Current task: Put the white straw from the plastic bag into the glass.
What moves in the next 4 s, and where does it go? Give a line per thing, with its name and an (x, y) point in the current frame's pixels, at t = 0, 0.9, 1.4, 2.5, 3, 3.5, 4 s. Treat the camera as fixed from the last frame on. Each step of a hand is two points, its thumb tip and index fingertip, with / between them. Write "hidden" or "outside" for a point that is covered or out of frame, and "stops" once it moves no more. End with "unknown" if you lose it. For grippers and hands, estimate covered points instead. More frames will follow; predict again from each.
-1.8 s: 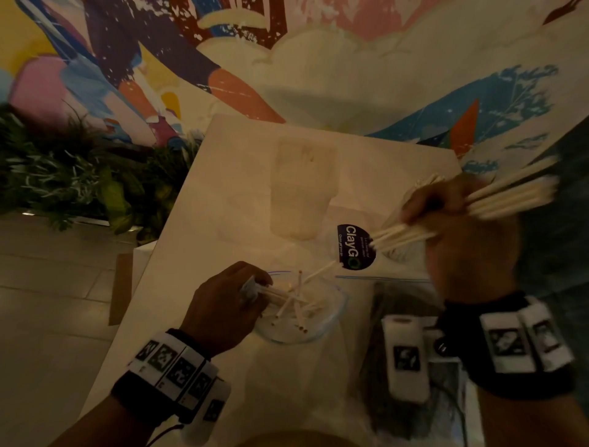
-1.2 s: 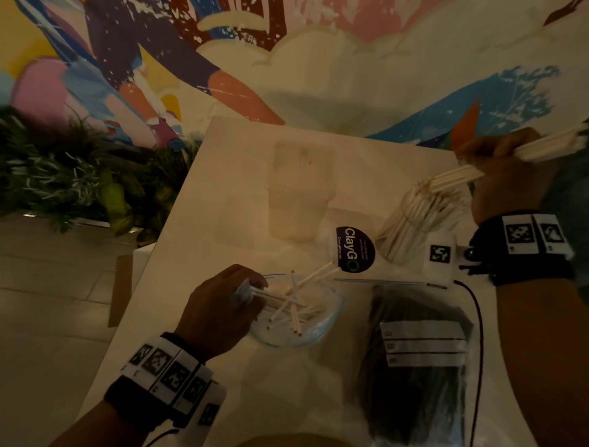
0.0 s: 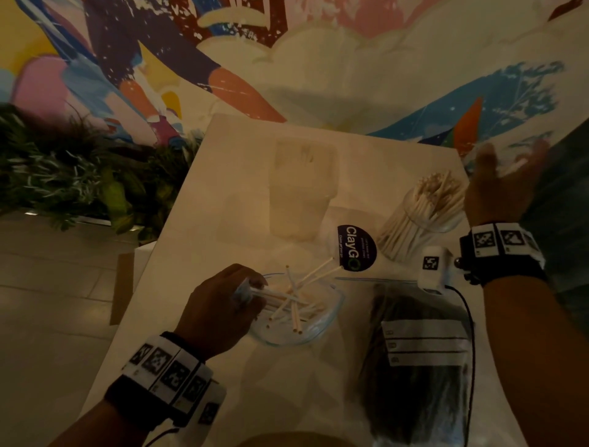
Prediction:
clear plastic zip bag with blue seal: (294, 320) (293, 320) (291, 322) (295, 338) (297, 326) (295, 327) (300, 324)
bunch of white straws: hidden hidden hidden (305, 290) (322, 284) (326, 283) (422, 236)
bunch of white straws: (281, 301) (281, 301) (280, 305) (275, 290) (281, 300) (281, 300) (282, 306)
left hand: (264, 300)/(264, 288) (265, 302)/(267, 285) (273, 345)/(254, 248) (277, 293)/(280, 283) (271, 289)/(272, 285) (269, 292)/(269, 286) (266, 297)/(268, 289)
right hand: (489, 144)/(537, 142) (426, 160)/(447, 146) (337, 297)/(335, 252) (295, 283)/(287, 282) (314, 272)/(313, 272) (305, 281)/(302, 287) (390, 219)/(389, 224)

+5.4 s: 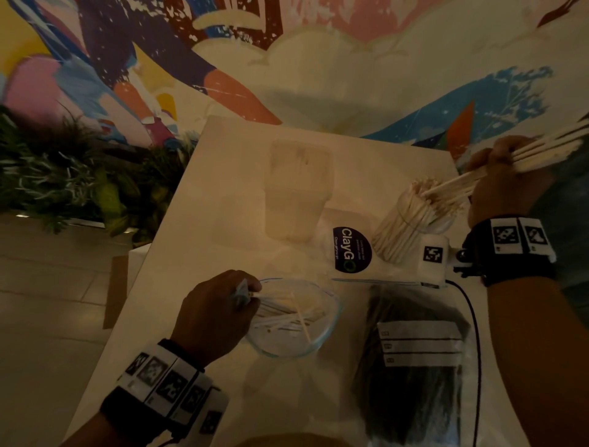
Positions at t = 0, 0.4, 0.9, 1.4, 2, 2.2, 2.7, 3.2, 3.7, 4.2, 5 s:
clear plastic zip bag with blue seal: (291, 327) (290, 327) (291, 327) (292, 326) (292, 327) (294, 324) (278, 323) (270, 321) (275, 330) (282, 329) (283, 318)
bunch of white straws: (506, 168) (495, 171) (447, 191) (429, 210) hidden hidden hidden hidden hidden hidden hidden
bunch of white straws: hidden hidden hidden hidden hidden hidden hidden hidden hidden (303, 280) (318, 285)
bunch of white straws: (276, 313) (276, 313) (276, 313) (278, 312) (277, 313) (279, 310) (268, 304) (262, 289) (276, 301) (272, 287) (276, 298)
left hand: (257, 300)/(258, 292) (257, 302)/(259, 294) (257, 301)/(257, 290) (258, 301)/(261, 292) (257, 301)/(259, 293) (260, 296)/(262, 289) (261, 319)/(256, 258) (247, 329)/(255, 254) (284, 324)/(275, 258) (266, 280)/(267, 260) (259, 278)/(257, 270)
right hand: (497, 143)/(495, 148) (481, 160)/(483, 151) (449, 159)/(473, 171) (446, 154)/(449, 160) (428, 190)/(433, 188) (416, 191)/(441, 171) (304, 333)/(286, 282) (265, 326)/(273, 267) (270, 309)/(267, 283) (290, 279)/(282, 274) (303, 284)/(297, 291)

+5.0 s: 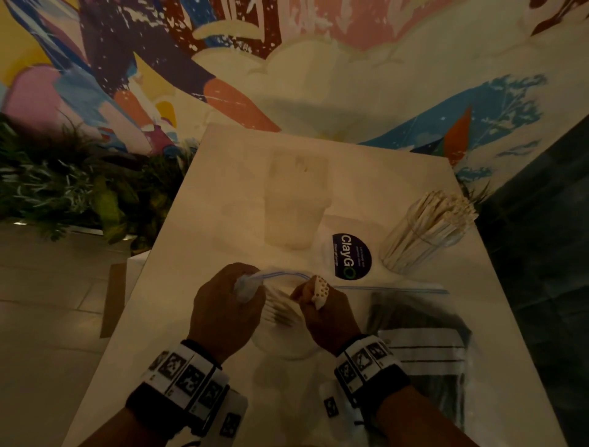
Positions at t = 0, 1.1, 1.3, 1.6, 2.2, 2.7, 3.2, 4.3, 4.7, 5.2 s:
clear plastic zip bag with blue seal: (283, 327) (288, 331) (287, 332) (286, 332) (286, 333) (287, 333) (287, 332) (262, 322) (274, 329) (287, 348)
bunch of white straws: (318, 292) (507, 193) (495, 195) (460, 205) (435, 212) hidden hidden hidden hidden hidden
bunch of white straws: (276, 306) (271, 315) (271, 316) (272, 316) (272, 316) (273, 316) (275, 306) (280, 294) (291, 290) (280, 294)
left hand: (259, 286)/(258, 278) (247, 294)/(246, 294) (246, 297)/(247, 293) (245, 298)/(245, 297) (246, 296)/(244, 298) (247, 298)/(243, 306) (261, 298)/(244, 259) (238, 271)/(222, 259) (275, 336)/(271, 265) (304, 316)/(296, 283)
right hand: (303, 292)/(297, 299) (472, 174)/(498, 178) (466, 179)/(492, 182) (440, 184)/(456, 185) (478, 166)/(544, 142) (414, 177)/(426, 154) (402, 189)/(417, 175) (273, 311)/(265, 286) (275, 307)/(276, 291) (268, 316)/(269, 283)

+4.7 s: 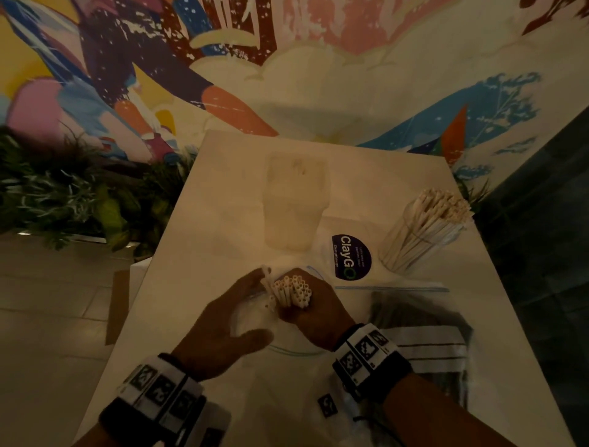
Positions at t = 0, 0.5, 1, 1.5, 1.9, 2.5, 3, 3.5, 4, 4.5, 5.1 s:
clear plastic zip bag with blue seal: (274, 330) (287, 348) (292, 340) (298, 336) (296, 329) (298, 323) stops
bunch of white straws: hidden hidden (306, 297) (335, 292) (333, 292) (392, 259) (527, 164) (482, 191) (437, 196) hidden hidden
bunch of white straws: (290, 291) (279, 295) (274, 298) (272, 299) (265, 294) (261, 285) (257, 290) (254, 292) (255, 291) (253, 289) (257, 287)
left hand: (275, 337)/(270, 267) (303, 315)/(295, 284) (300, 306)/(297, 295) (292, 298)/(292, 291) (282, 288)/(283, 293) (276, 283)/(278, 282) (276, 289)/(275, 285) (274, 290)/(274, 292) (273, 293)/(273, 291) (271, 289)/(272, 287) (275, 287)/(275, 285)
right hand: (275, 308)/(275, 292) (268, 318)/(269, 286) (293, 305)/(290, 292) (317, 288)/(318, 294) (314, 290)/(320, 297) (359, 255)/(382, 261) (496, 142)/(530, 140) (458, 168)/(467, 175) (485, 143)/(550, 119) (403, 188)/(424, 158) (364, 223)/(378, 182)

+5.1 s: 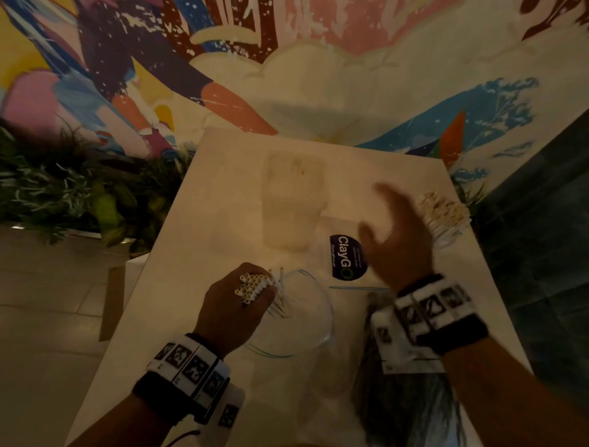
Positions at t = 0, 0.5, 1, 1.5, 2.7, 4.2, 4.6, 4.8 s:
clear plastic zip bag with blue seal: (294, 323) (270, 341) (279, 336) (284, 331) (297, 327) stops
bunch of white straws: hidden (283, 288) (303, 287) (322, 286) (470, 217) (510, 175) (511, 182) (522, 176)
left hand: (273, 287)/(272, 285) (280, 297)/(269, 297) (283, 291)/(272, 296) (278, 290)/(268, 293) stops
right hand: (362, 224)/(377, 184) (269, 300)/(265, 269) (292, 286)/(289, 272) (307, 292)/(307, 289) (437, 175)/(446, 193) (506, 131)/(480, 159) (508, 137)/(485, 168) (518, 132)/(494, 165)

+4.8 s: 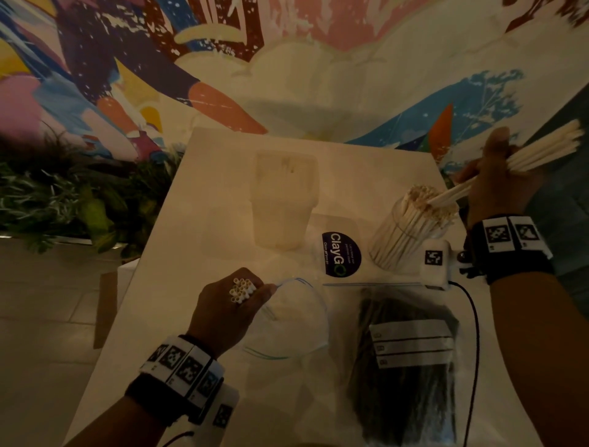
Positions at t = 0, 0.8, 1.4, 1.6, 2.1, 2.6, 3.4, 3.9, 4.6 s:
clear plastic zip bag with blue seal: (289, 327) (290, 326) (290, 324) (289, 323) (288, 324) (288, 323) (275, 334) (276, 331) (286, 329)
bunch of white straws: (506, 167) (488, 172) (453, 181) (428, 190) hidden hidden hidden hidden hidden
bunch of white straws: hidden hidden hidden hidden hidden hidden (300, 285) (317, 292) (510, 184)
left hand: (269, 287)/(261, 297) (269, 288)/(260, 297) (264, 286)/(258, 296) (266, 285)/(259, 295) (266, 286)/(258, 296) (282, 326)/(266, 278) (265, 299)/(266, 300) (254, 302)/(265, 286) (260, 298)/(263, 286)
right hand: (501, 124)/(479, 157) (455, 165)/(464, 159) (434, 166)/(494, 139) (454, 137)/(498, 104) (390, 189)/(416, 170) (338, 236)/(349, 200) (283, 278)/(279, 283) (298, 302)/(291, 303) (476, 165)/(489, 171)

